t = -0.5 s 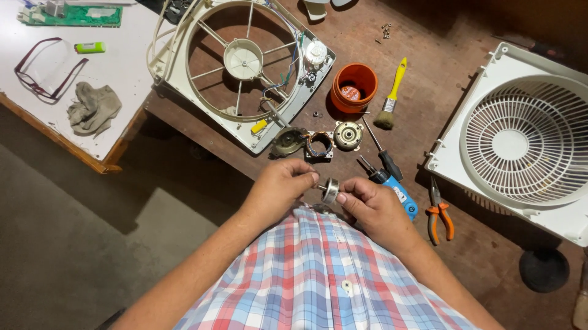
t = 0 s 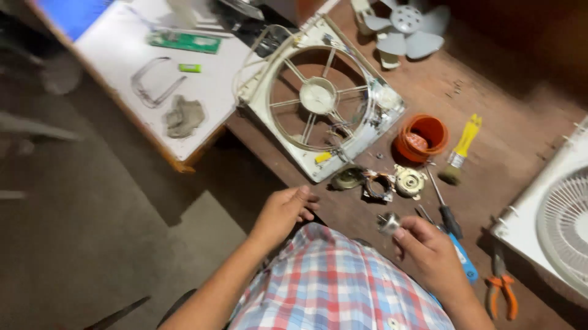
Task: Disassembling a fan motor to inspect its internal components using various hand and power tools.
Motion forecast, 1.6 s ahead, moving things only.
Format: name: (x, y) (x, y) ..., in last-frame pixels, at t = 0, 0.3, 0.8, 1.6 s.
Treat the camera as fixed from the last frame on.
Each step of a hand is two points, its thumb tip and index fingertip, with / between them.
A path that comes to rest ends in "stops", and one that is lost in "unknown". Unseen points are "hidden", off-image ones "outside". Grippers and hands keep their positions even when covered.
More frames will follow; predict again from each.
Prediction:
silver metal motor rotor: (390, 223) (384, 207) (283, 162) (243, 142)
crumpled gray rag: (184, 116) (184, 116) (194, 109) (206, 114)
left hand: (306, 188)/(318, 200) (204, 144)/(211, 150) (183, 102)/(193, 103) (202, 100)/(210, 106)
right hand: (396, 231)/(394, 235) (390, 213)/(384, 219) (285, 168)/(286, 176) (245, 146)/(244, 154)

